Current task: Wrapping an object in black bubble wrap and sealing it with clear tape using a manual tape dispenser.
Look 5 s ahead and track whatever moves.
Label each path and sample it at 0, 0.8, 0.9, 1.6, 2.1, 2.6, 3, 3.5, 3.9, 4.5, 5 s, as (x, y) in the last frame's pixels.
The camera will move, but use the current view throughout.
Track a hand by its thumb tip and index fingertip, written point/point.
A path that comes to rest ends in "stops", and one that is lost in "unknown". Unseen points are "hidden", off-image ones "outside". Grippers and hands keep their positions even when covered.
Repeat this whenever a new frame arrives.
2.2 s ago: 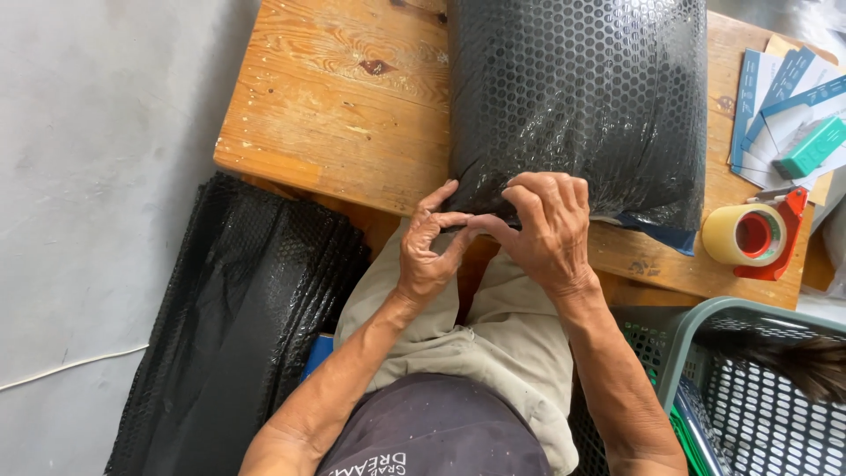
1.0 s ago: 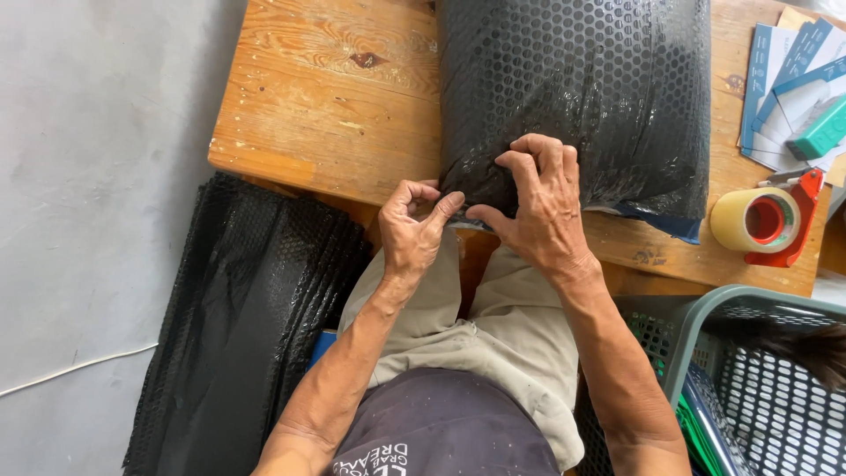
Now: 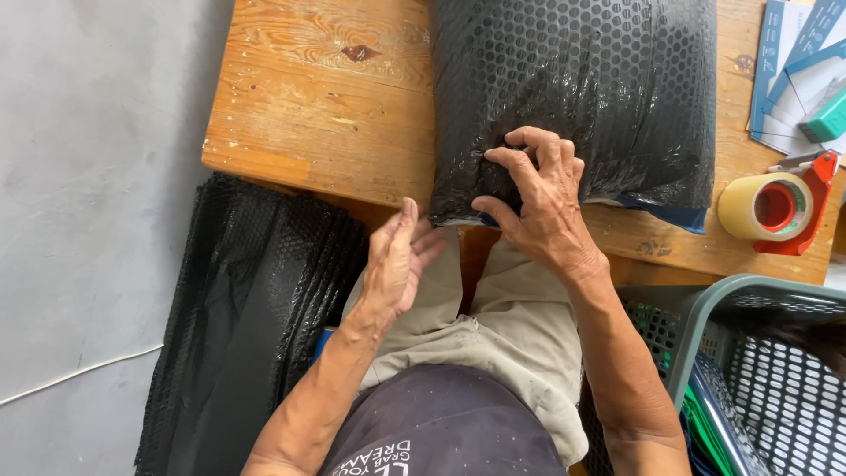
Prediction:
black bubble-wrapped package: (574, 85) (587, 83) (589, 80) (585, 61) (592, 74) (625, 68) (614, 69) (605, 73) (615, 75) (627, 66) (587, 63)
left hand: (407, 194)/(424, 201) (467, 175)/(458, 166) (465, 172)/(456, 162) (428, 154)/(415, 141) (581, 256)/(603, 194) (627, 237)/(618, 236) (623, 232)/(612, 233) (617, 234)/(603, 238) (610, 232)/(596, 237) (598, 235)/(594, 231) (593, 230)/(591, 231)
right hand: (470, 207)/(490, 155) (468, 189)/(493, 153) (461, 199)/(491, 154) (629, 173)/(653, 155) (602, 280)/(631, 233) (588, 245)/(631, 226) (590, 266)/(624, 230) (593, 228)/(612, 224) (605, 244)/(626, 223) (687, 220)/(711, 204) (796, 225)/(806, 198)

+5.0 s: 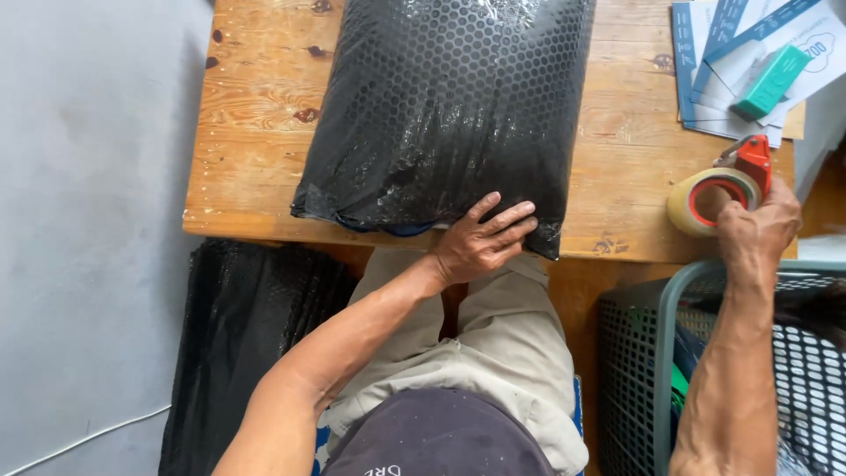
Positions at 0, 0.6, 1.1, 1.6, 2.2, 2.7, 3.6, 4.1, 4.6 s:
black bubble-wrapped package: (447, 100) (464, 110) stops
red tape dispenser with tape roll: (722, 193) (592, 297) (549, 332) (523, 337) (526, 338) (504, 334) (496, 333) (470, 309) (532, 290)
left hand: (524, 238)/(525, 239) (522, 263)/(536, 252) (510, 302)/(501, 284) (483, 306)/(476, 291) (436, 274)/(429, 267) (443, 282)/(443, 271) (433, 282)/(432, 270) (495, 321)/(499, 329) (623, 354)/(612, 348)
right hand: (735, 202)/(738, 175) (607, 308)/(590, 276) (572, 337)/(547, 315) (551, 349)/(517, 326) (558, 349)/(522, 325) (532, 349)/(499, 321) (518, 347)/(489, 320) (503, 332)/(502, 328) (560, 328)/(547, 278)

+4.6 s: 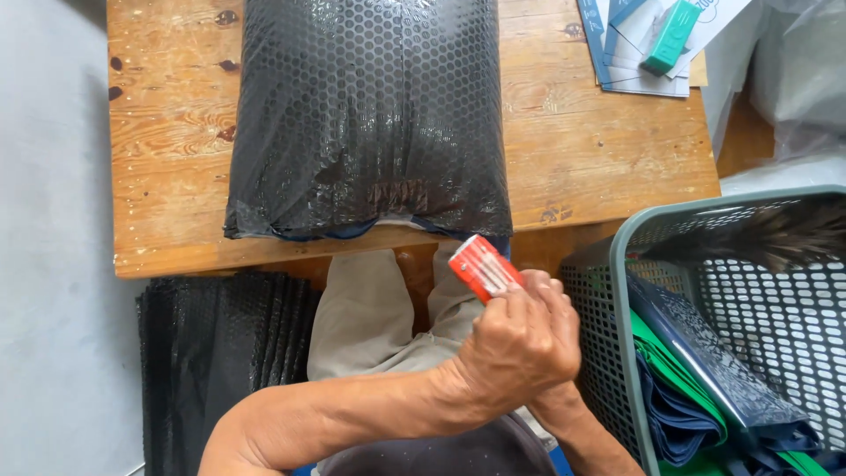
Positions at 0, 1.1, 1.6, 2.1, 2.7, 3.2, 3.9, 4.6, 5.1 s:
black bubble-wrapped package: (370, 93) (370, 93) (370, 93) (370, 93) (370, 93) (370, 93) (370, 93) (412, 123) (417, 117)
red tape dispenser with tape roll: (489, 271) (631, 145) stops
strip of clear tape: hidden (461, 227) (492, 249) (426, 314) (477, 303) (477, 298) (502, 297) (520, 277) (501, 258)
left hand: (574, 318)/(563, 313) (469, 284)/(435, 211) (399, 372)/(437, 231) (299, 300)/(383, 208) (415, 336)/(397, 212) (441, 286)/(454, 269) (495, 294)/(479, 257) (490, 243)/(497, 230) (489, 219)/(495, 220)
right hand: (522, 303)/(501, 257) (603, 171)/(637, 148) (496, 269)/(466, 242) (455, 362)/(445, 360) (481, 346)/(483, 348) (479, 351)/(478, 311) (525, 327)/(510, 277) (511, 310)/(513, 289) (480, 305)/(479, 288)

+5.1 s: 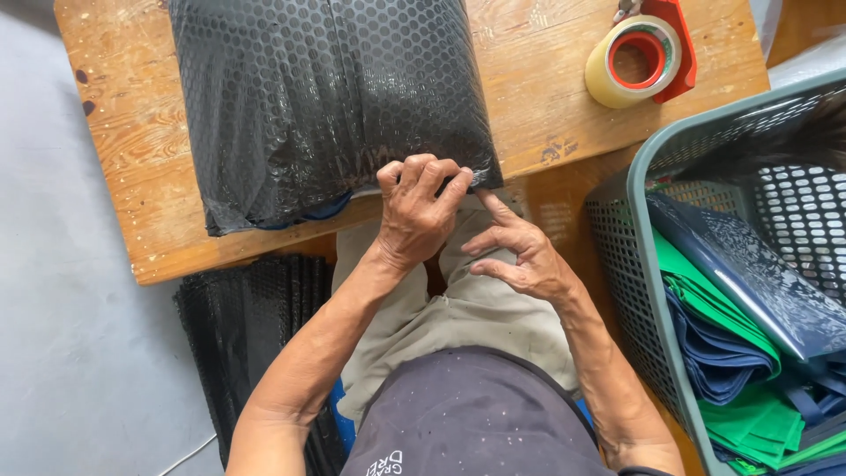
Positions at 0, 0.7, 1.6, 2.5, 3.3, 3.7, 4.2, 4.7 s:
black bubble-wrapped package: (330, 77) (334, 78) (329, 56) (333, 57) (326, 38) (322, 37) (325, 34) (319, 40)
strip of clear tape: (486, 214) (497, 230) (482, 203) (480, 203) (468, 180) (475, 168) (468, 171) (468, 189)
left hand: (459, 176)/(468, 175) (458, 171)/(458, 183) (460, 184)/(466, 179) (459, 185)/(474, 173) (459, 171)/(466, 157) stops
right hand: (469, 268)/(466, 250) (507, 233)/(506, 219) (477, 234)/(479, 214) (499, 215)/(494, 211) (472, 169)/(476, 164) (462, 153)/(460, 155) (457, 172)/(460, 139) (474, 198)/(475, 191)

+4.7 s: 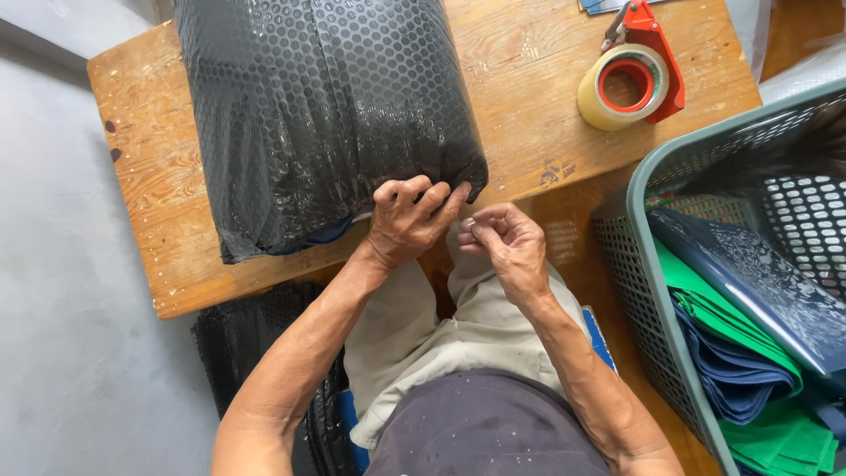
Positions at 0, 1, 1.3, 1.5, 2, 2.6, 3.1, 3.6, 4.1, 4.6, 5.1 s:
black bubble-wrapped package: (322, 95) (321, 110) (309, 106) (307, 106) (297, 89) (299, 90) (302, 92) (305, 91) (308, 93) (307, 98) (299, 91)
strip of clear tape: (469, 216) (459, 218) (445, 200) hidden hidden hidden hidden hidden hidden hidden hidden
left hand: (452, 199)/(465, 191) (444, 204)/(452, 197) (431, 210)/(437, 202) (424, 211)/(429, 206) (413, 196)/(416, 194) (399, 204)/(399, 193) (421, 198)/(405, 196) (421, 222)/(419, 216) (424, 197)/(414, 197) (419, 183)/(415, 196) (393, 178)/(386, 195)
right hand: (476, 225)/(477, 217) (471, 229)/(453, 229) (453, 206)/(441, 205) (437, 192)/(436, 188) (428, 182)/(457, 156) (407, 190)/(442, 144) (439, 176)/(443, 146) (423, 178)/(447, 150) (429, 208)/(449, 156) (428, 192)/(445, 170) (407, 186)/(426, 154)

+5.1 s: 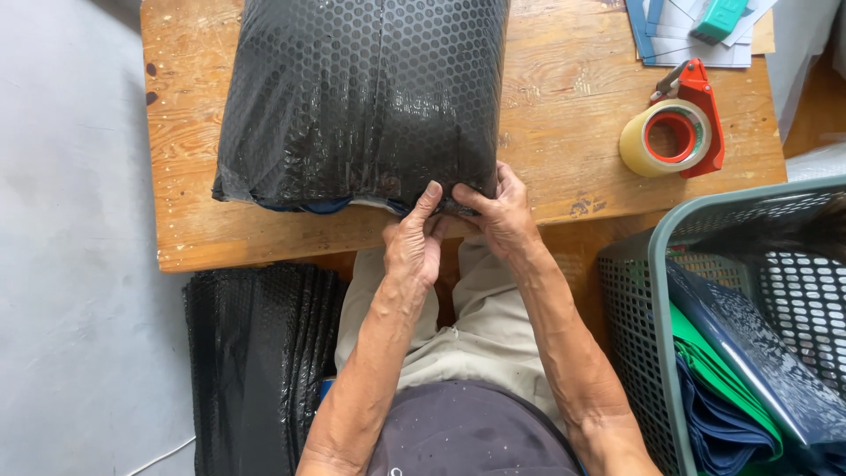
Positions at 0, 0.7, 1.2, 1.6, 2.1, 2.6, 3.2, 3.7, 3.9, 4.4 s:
black bubble-wrapped package: (366, 74) (390, 84) (390, 89) (374, 93) (354, 88) (357, 70) (337, 59) (378, 156) (371, 161) (366, 161)
left hand: (443, 176)/(423, 192) (375, 212)/(380, 212) (258, 200)/(272, 194) (207, 191)/(224, 190) (273, 124)/(201, 83) (297, 124)/(248, 81) (73, 87)/(120, 56) (204, 221)/(198, 221) (207, 171)/(171, 144) (331, 173)/(283, 92)
right hand: (449, 187)/(471, 160) (469, 206)/(496, 190) (487, 196)/(498, 188) (427, 262)/(438, 243) (453, 28)/outside outside outside (584, 108)/(569, 78) (569, 114)/(577, 62) (461, 129)/(495, 74)

